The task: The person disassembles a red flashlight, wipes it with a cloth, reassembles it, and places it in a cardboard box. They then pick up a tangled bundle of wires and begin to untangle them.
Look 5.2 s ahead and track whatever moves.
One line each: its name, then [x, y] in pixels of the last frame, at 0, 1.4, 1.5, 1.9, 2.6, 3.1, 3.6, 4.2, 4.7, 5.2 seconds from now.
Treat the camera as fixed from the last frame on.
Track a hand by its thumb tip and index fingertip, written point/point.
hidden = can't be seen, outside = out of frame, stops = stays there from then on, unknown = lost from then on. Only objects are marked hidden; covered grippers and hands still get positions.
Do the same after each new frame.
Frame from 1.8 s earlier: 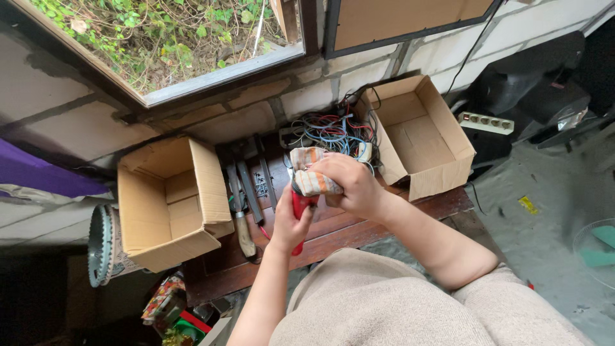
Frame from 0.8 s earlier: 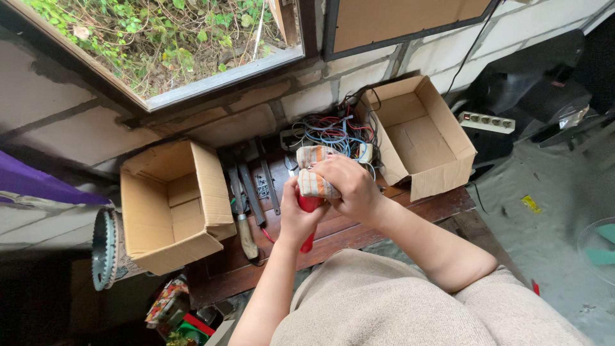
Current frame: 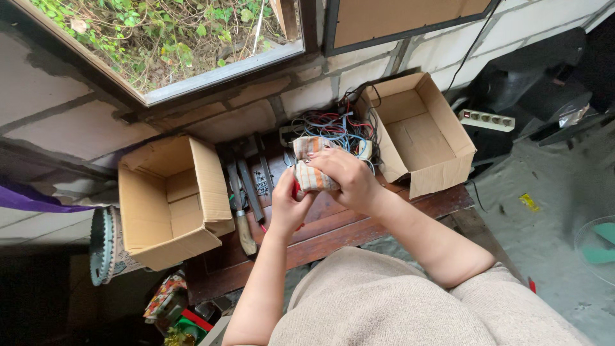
red flashlight: [298, 192] [291, 214] [290, 212] [291, 211] [296, 202] [289, 212] [285, 213] [307, 214] [305, 189] [262, 172]
orange-striped cloth: [312, 169] [329, 179] [329, 180] [325, 177] [330, 174] [336, 174] [355, 213] [349, 203] stops
left hand: [318, 190]/[305, 166] [309, 205]/[309, 186] [307, 207]/[309, 185] [307, 197]/[307, 179] [314, 196]/[306, 175] [296, 187]/[295, 176] [282, 185]/[280, 178] [316, 194]/[297, 177] [285, 212]/[281, 207] [223, 186]/[218, 176]
right hand: [323, 180]/[312, 162] [331, 196]/[320, 172] [332, 200]/[322, 174] [330, 190]/[321, 166] [328, 193]/[325, 163] [347, 162]/[341, 156] [353, 238]/[337, 216] [311, 168]/[307, 160] [338, 151]/[331, 148] [311, 154]/[304, 154]

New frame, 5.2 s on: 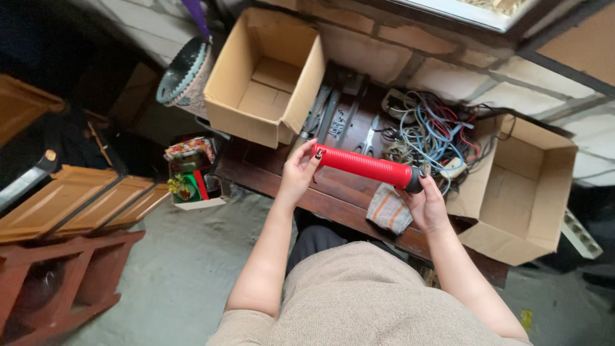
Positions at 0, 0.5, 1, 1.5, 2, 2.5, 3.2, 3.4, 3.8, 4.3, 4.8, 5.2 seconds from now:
red flashlight: [366, 167] [326, 100] [299, 79] [287, 88] [282, 90] [277, 96] [269, 88] [259, 75] [306, 91] stops
pale blue cable: [430, 139] [430, 139] [430, 139] [430, 139] [430, 139] [430, 139] [430, 139] [430, 139] [430, 139] [397, 118] [401, 127] [417, 127]
left hand: [317, 157]/[314, 142] [276, 107]/[274, 96] [276, 115]/[267, 106] [280, 128]/[272, 120] [274, 136]/[272, 127] [276, 133]/[274, 128] [271, 103]/[267, 97] [269, 85]/[259, 75] [329, 87]/[322, 69] [392, 125]/[393, 108] [401, 134]/[404, 129] [434, 132]/[441, 123]
right hand: [424, 176]/[414, 169] [382, 94]/[376, 93] [329, 45]/[329, 50] [296, 59]/[298, 58] [285, 71]/[289, 66] [272, 69]/[278, 69] [272, 55]/[265, 47] [302, 59]/[296, 51] [377, 110]/[372, 103] [412, 134]/[408, 126] [410, 137]/[412, 118] [421, 136]/[420, 131]

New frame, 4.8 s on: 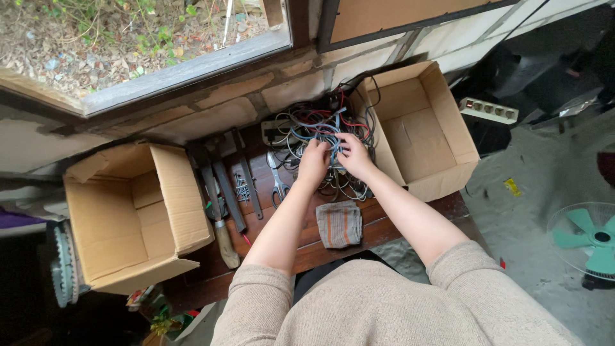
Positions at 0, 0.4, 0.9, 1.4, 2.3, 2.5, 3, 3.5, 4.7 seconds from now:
pale blue cable: [330, 141] [341, 142] [353, 141] [364, 125] [382, 145] [376, 153] [371, 150] [385, 163] [328, 164]
left hand: [328, 153]/[329, 147] [350, 156]/[353, 146] [347, 129]/[355, 131] [365, 138]/[365, 132] [352, 166]/[363, 154] [347, 170]/[358, 161] [366, 155]/[375, 131] [380, 154]/[390, 131] [306, 173]/[295, 146]
right hand: [337, 154]/[334, 134] [348, 151]/[344, 146] [359, 164]/[361, 164] [373, 135]/[362, 137] [409, 119]/[392, 123] [403, 125]/[398, 131] [378, 164]/[371, 163] [395, 181]/[387, 183] [366, 156]/[353, 168]

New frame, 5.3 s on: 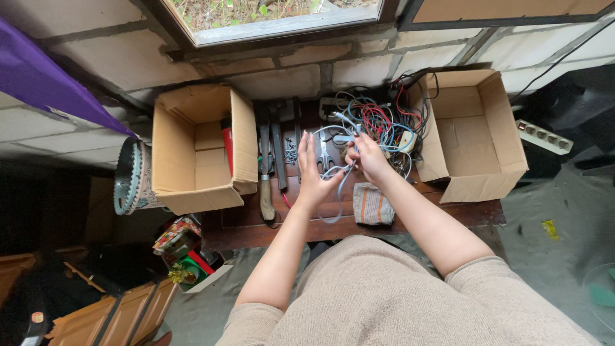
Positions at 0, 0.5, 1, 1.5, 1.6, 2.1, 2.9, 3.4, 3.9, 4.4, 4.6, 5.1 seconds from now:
orange-striped cloth: [373, 204] [373, 204] [373, 204] [375, 198] [366, 191] [356, 160] [348, 154] [348, 151] [363, 140] [350, 155] [351, 158] [352, 166]
pale blue cable: [337, 166] [331, 151] [335, 170] [343, 174] [345, 174] [353, 171] [345, 174] [347, 179] [352, 180] [339, 181] [337, 179] [337, 184]
left hand: [343, 171]/[311, 136] [338, 146]/[339, 142] [330, 147]/[334, 142] [337, 152]/[343, 150] [339, 154]/[345, 152] [358, 169]/[359, 165] [351, 168]/[352, 164] [350, 167]/[353, 164] [354, 164]/[352, 157] [342, 158]/[342, 149] [338, 156]/[338, 148] [337, 164]/[336, 157]
right hand: [356, 135]/[351, 144] [339, 155]/[331, 152] [348, 195]/[351, 176] [373, 212]/[363, 199] [372, 202]/[368, 187] [365, 170]/[368, 152] [351, 163]/[351, 142] [352, 166]/[356, 141] [369, 145]/[369, 130] [353, 164]/[351, 150] [353, 171]/[351, 160] [353, 177]/[350, 165]

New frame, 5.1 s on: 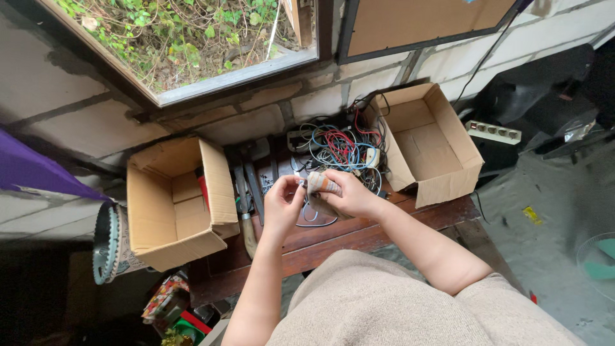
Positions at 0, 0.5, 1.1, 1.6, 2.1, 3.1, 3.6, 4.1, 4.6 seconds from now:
orange-striped cloth: [321, 186] [321, 191] [324, 192] [321, 194] [318, 194] [324, 197] [322, 198] [319, 198] [317, 202]
pale blue cable: [307, 206] [309, 204] [302, 197] [300, 201] [308, 212] [296, 201] [303, 207] [316, 233] [319, 241]
left hand: [304, 187]/[302, 181] [300, 191]/[299, 185] [296, 193]/[297, 188] [293, 194]/[292, 190] [303, 198]/[303, 193] [276, 198]/[271, 190] [294, 201]/[293, 201] [302, 204]/[302, 202] [300, 208]/[301, 202]
right hand: [320, 196]/[315, 186] [323, 204]/[318, 191] [326, 205]/[319, 191] [323, 207]/[316, 196] [319, 208]/[312, 197] [326, 210]/[318, 200] [323, 211]/[317, 201] stops

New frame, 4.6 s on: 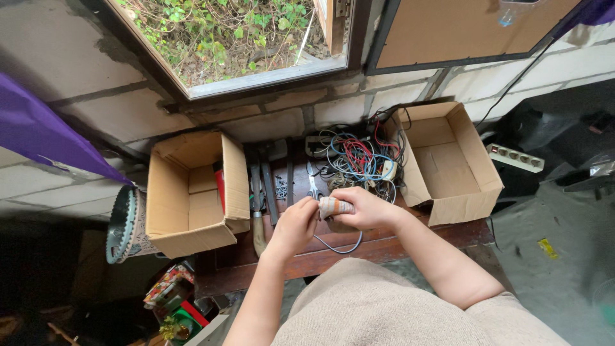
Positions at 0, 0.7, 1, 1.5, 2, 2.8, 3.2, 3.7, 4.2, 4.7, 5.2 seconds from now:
left hand: [317, 213]/[319, 207] [318, 212]/[319, 207] [308, 209]/[311, 205] [312, 211]/[314, 206] [318, 209]/[319, 205] [319, 206]/[319, 206] [309, 205]/[311, 203] [307, 207]/[309, 205] [303, 206]/[305, 204] [321, 207]/[320, 205] [318, 209]/[319, 205]
right hand: [337, 221]/[332, 209] [337, 217]/[334, 208] [343, 215]/[336, 206] [338, 218]/[334, 207] [337, 219]/[331, 205] [336, 215]/[334, 204] [341, 217]/[344, 205] [342, 217]/[342, 206] [344, 215]/[338, 204] [339, 220]/[336, 207] [340, 222]/[335, 208]

